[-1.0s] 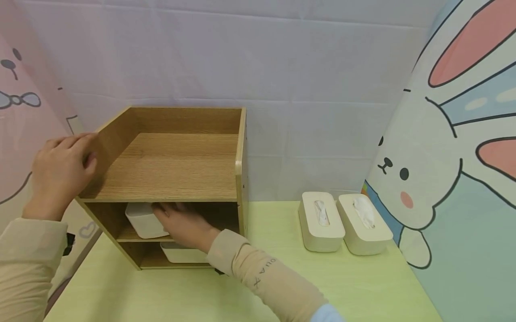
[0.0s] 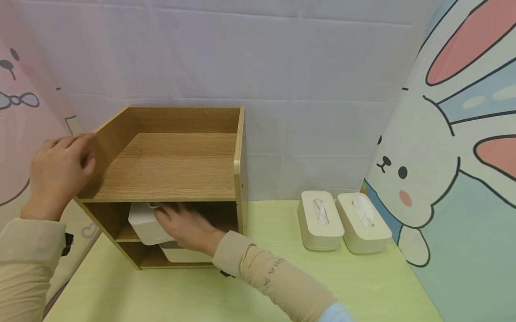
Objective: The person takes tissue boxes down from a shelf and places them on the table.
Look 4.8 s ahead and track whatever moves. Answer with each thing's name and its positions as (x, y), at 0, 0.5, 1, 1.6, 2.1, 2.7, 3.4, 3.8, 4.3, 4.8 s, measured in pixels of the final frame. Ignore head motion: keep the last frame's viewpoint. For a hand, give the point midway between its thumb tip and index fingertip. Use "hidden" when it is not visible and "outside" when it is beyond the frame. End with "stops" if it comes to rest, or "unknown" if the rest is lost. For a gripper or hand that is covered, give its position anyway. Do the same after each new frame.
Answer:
cream tissue box: (156, 219) (163, 224) (170, 228) (175, 234) (186, 242) (202, 254) (230, 271) (250, 279) (270, 282) (278, 270)
right hand: (165, 220) (175, 224) (184, 230) (188, 247) (204, 258) (230, 273) (258, 290) (277, 298) (296, 304) (304, 290)

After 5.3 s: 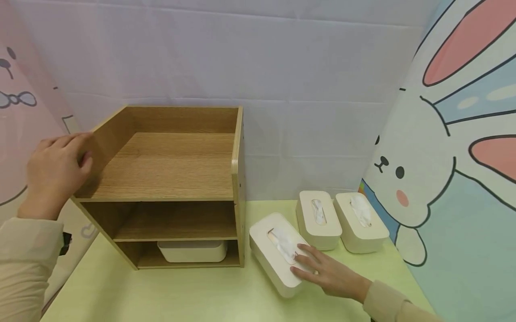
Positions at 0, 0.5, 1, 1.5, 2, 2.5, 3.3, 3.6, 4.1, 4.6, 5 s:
cream tissue box: (281, 252) (279, 236) (277, 223) (276, 217) stops
right hand: (303, 270) (293, 253) (285, 239) (278, 233) (274, 231) (272, 231) (245, 262) (235, 276) (209, 272) (202, 256) (204, 252)

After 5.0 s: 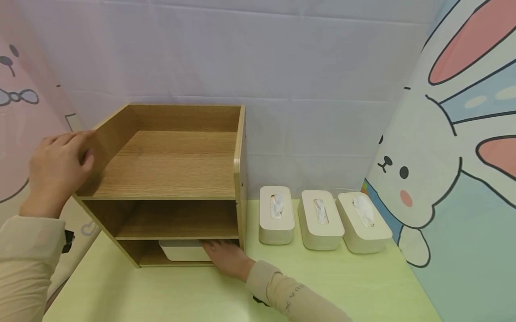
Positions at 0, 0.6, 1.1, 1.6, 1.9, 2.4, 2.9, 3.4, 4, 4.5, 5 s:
cream tissue box: (192, 250) (192, 249) (191, 252) (190, 256) (189, 258) (191, 264) (196, 273) (204, 283) (223, 286) (248, 286) (275, 280)
right hand: (205, 251) (206, 251) (207, 252) (207, 255) (206, 262) (208, 272) (214, 284) (226, 292) (247, 295) (267, 302) (291, 300)

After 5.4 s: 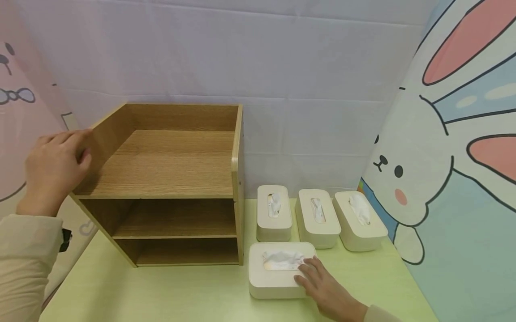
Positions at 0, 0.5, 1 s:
cream tissue box: (282, 269) (289, 262) (290, 259)

